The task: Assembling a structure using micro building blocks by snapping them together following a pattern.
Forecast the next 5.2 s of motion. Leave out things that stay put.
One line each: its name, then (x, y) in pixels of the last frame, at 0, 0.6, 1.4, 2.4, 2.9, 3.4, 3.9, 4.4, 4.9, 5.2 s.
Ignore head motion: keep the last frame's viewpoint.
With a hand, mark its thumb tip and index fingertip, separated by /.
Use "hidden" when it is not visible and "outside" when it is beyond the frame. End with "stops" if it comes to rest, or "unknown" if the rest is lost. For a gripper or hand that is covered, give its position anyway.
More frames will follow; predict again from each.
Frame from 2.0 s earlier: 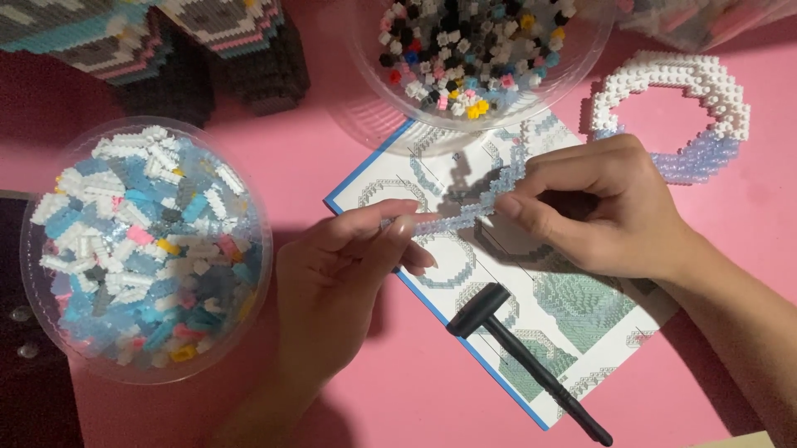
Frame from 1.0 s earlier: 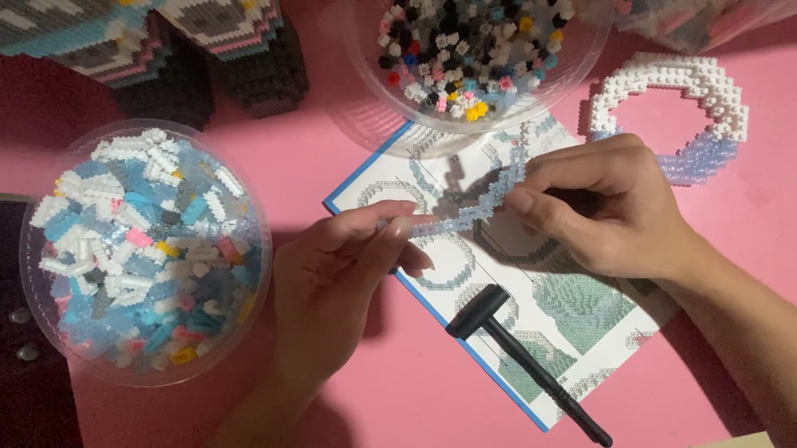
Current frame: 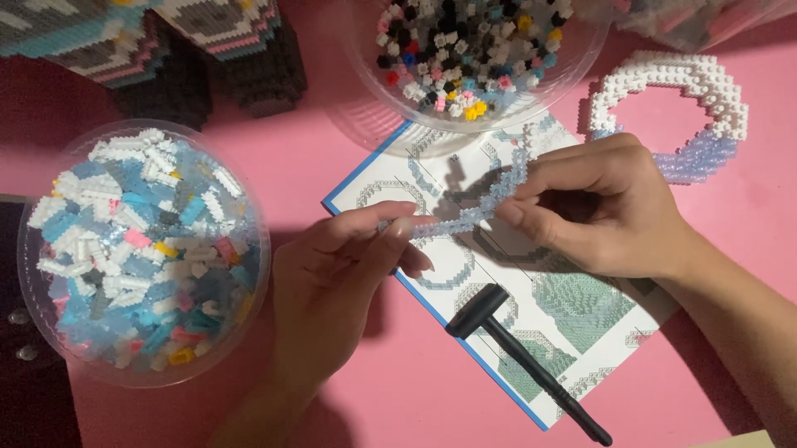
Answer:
left hand: (397, 234)/(410, 215) (396, 233)/(411, 211) (399, 229)/(413, 207) (398, 232)/(409, 212) (399, 232)/(411, 214) (399, 232)/(410, 209) (397, 232)/(412, 211) (399, 231)/(410, 208) (414, 243)/(410, 215) (416, 248)/(408, 211)
right hand: (500, 205)/(518, 228) (496, 199)/(522, 229) (504, 206)/(513, 230) (503, 205)/(518, 231) (509, 202)/(519, 232) (514, 193)/(519, 231) (526, 178)/(577, 233) (526, 159)/(535, 219) (540, 152)/(540, 181) (542, 159)/(538, 161)

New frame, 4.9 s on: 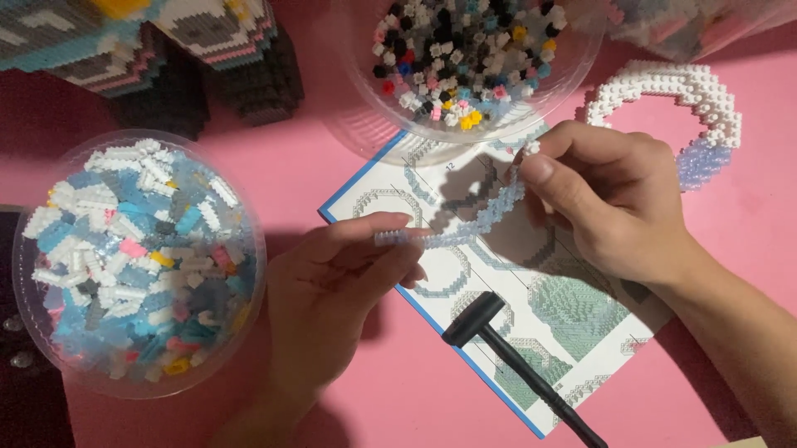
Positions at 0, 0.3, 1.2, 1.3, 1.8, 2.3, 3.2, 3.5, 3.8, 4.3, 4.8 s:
curved pale blue micro-block strip with white tip: (471, 229) (478, 231) (331, 288) (333, 276) (330, 280) (336, 277) (336, 262) (346, 280) (360, 274) (309, 303) (349, 304)
small white micro block: hidden hidden hidden hidden hidden (517, 246) (328, 438) outside outside (368, 407) (380, 380)
left hand: (408, 252)/(404, 224) (410, 257)/(402, 219) (418, 269)/(439, 252) (419, 256)/(438, 241) (420, 242)/(448, 278) (412, 248)/(460, 305) (418, 226)/(454, 221) (409, 274)/(450, 252) (420, 269)/(458, 250) (373, 251)/(411, 234) (402, 269)/(418, 234)
right hand: (532, 162)/(532, 189) (534, 168)/(530, 170) (475, 66)/(477, 59) (465, 55)/(479, 70) (468, 52)/(480, 51) (551, 244)/(541, 233) (428, 404)/(449, 375) outside outside (386, 417)/(377, 392) (418, 389)/(407, 358)

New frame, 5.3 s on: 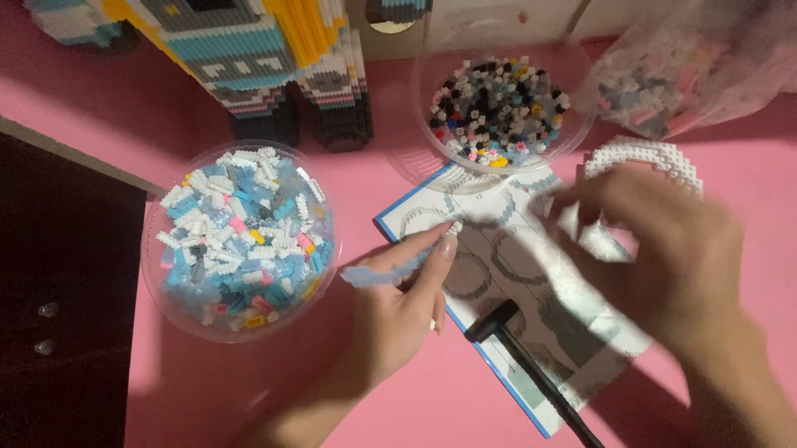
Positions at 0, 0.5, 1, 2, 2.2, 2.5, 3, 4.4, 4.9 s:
curved pale blue micro-block strip with white tip: (396, 274) (381, 283) (386, 290) (397, 280) (397, 279) (391, 277) (390, 272) (392, 269) (400, 277)
small white micro block: (433, 325) (422, 336) (498, 324) (515, 236) (514, 226) (473, 259) (463, 253) (513, 197) (476, 260)
left hand: (451, 250)/(460, 228) (443, 243)/(472, 245) (450, 263)/(441, 319) (461, 260)/(473, 255) (460, 260)/(472, 262) (458, 253)/(468, 263) (456, 242)/(460, 241) (457, 245)/(473, 245) (463, 259)/(488, 281)
right hand: (552, 216)/(555, 206) (417, 358)/(428, 313) (503, 319)/(502, 318) (520, 248)/(519, 234) (519, 237)/(507, 229) (471, 263)/(479, 259) (477, 259)/(464, 241) (522, 193)/(528, 196) (491, 254)/(481, 262)

